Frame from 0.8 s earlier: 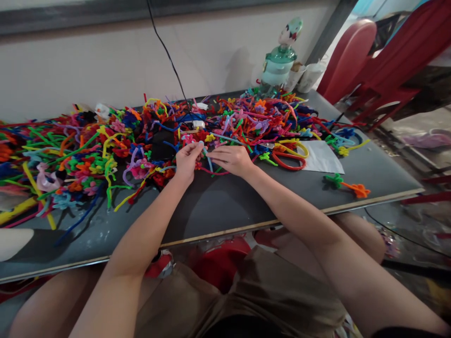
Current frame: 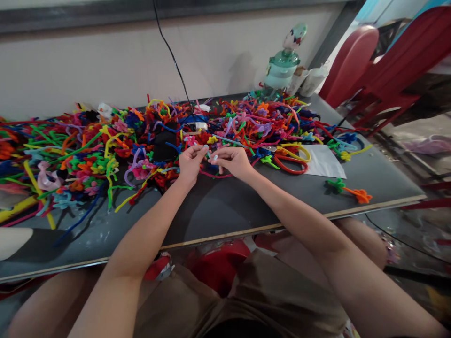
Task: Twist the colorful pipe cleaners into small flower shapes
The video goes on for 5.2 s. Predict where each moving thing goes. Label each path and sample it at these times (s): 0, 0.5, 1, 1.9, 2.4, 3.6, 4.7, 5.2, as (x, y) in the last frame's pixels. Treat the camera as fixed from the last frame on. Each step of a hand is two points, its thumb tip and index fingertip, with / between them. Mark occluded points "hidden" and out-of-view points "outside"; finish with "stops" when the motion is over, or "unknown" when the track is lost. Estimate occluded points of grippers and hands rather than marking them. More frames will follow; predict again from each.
short light blue pipe cleaner: (211, 156) (212, 148) (213, 147) (214, 149) (212, 153) (212, 151) (223, 142) (222, 145)
left hand: (210, 146)/(205, 150) (210, 149)/(207, 143) (214, 150)/(209, 147) (213, 152)/(211, 148) (211, 151)/(208, 153) (214, 162)/(215, 163) (220, 158)/(215, 158) (220, 157)/(215, 159)
right hand: (210, 161)/(209, 160) (213, 153)/(216, 154) (211, 153)/(215, 151) (216, 150)/(219, 153) (217, 157)/(209, 155) (214, 162)/(213, 156) (219, 148)/(219, 151) (228, 138)/(225, 132)

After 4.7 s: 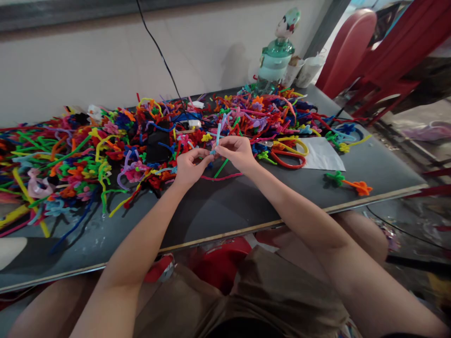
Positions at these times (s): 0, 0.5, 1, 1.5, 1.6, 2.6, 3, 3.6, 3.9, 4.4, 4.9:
short light blue pipe cleaner: (216, 140) (215, 143) (216, 148) (213, 147) (213, 147) (205, 149) (204, 149) (206, 150) (206, 149) (207, 152) (209, 151)
left hand: (214, 157)/(210, 157) (214, 156)/(210, 158) (218, 159)/(211, 161) (214, 155)/(209, 156) (215, 156)/(209, 155) (208, 150)/(202, 150) (206, 148)/(194, 150) (206, 148)/(194, 148) (200, 146)/(200, 142) (206, 151)/(206, 151) (209, 156)/(206, 152)
right hand: (212, 147)/(213, 150) (222, 136)/(219, 130) (221, 141)/(213, 141) (219, 143)/(213, 144) (218, 145)/(212, 145) (209, 158)/(205, 161) (203, 162)/(203, 165) (204, 161)/(205, 164) (210, 159)/(208, 160) (210, 154)/(207, 156) (211, 153)/(207, 154)

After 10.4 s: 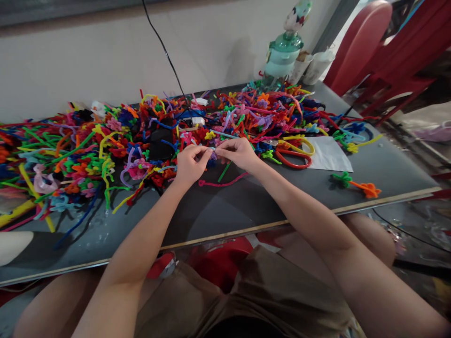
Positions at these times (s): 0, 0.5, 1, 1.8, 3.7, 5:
short light blue pipe cleaner: (214, 149) (212, 147) (212, 150) (210, 148) (178, 139) (209, 144)
left hand: (211, 150)/(210, 156) (209, 148)/(209, 147) (211, 149)/(211, 153) (210, 148)/(210, 151) (191, 146)/(183, 132) (205, 141)/(203, 140)
right hand: (213, 150)/(215, 156) (213, 147)/(215, 155) (210, 151)/(213, 155) (211, 150)/(212, 154) (220, 144)/(216, 137) (215, 147)/(212, 157)

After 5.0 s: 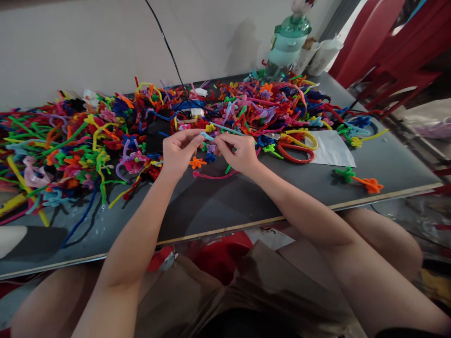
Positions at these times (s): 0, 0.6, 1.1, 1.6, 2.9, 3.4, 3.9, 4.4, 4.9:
short light blue pipe cleaner: (208, 137) (211, 143) (211, 140) (209, 142) (212, 141) (211, 142) (211, 145) stops
left hand: (204, 134)/(202, 133) (211, 138)/(204, 151) (209, 138)/(204, 142) (205, 141)/(202, 144) (212, 138)/(208, 148) (210, 139)/(209, 143) (208, 148)/(206, 148) (209, 142)/(205, 156) (213, 145)/(206, 156)
right hand: (215, 140)/(212, 151) (214, 138)/(213, 150) (216, 137)/(214, 149) (216, 144)/(210, 150) (215, 141)/(212, 144) (212, 142)/(211, 146) (211, 147)/(216, 156) stops

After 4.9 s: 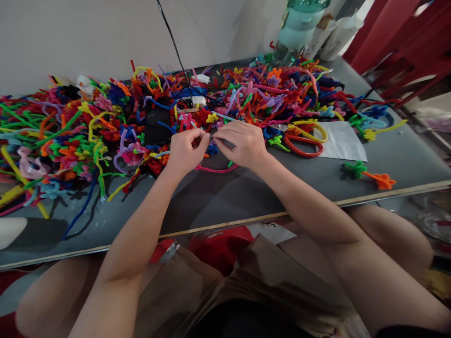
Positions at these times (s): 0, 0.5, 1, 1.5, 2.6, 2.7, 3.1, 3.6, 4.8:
short light blue pipe cleaner: (211, 137) (220, 155) (214, 137) (213, 137) (207, 137) (211, 137) (210, 132) (213, 134) (211, 130)
left hand: (215, 135)/(207, 147) (218, 144)/(215, 152) (213, 135)/(212, 134) (211, 139)/(210, 139) (206, 146)/(203, 147) (207, 143)/(203, 145) (211, 134)/(207, 138) (214, 135)/(209, 139) (208, 128)/(208, 132)
right hand: (214, 140)/(209, 141) (217, 148)/(218, 153) (212, 138)/(215, 145) (215, 136)/(217, 145) (206, 140)/(213, 148) (207, 136)/(213, 147) (212, 132)/(212, 141) (210, 135)/(216, 142) (209, 134)/(212, 141)

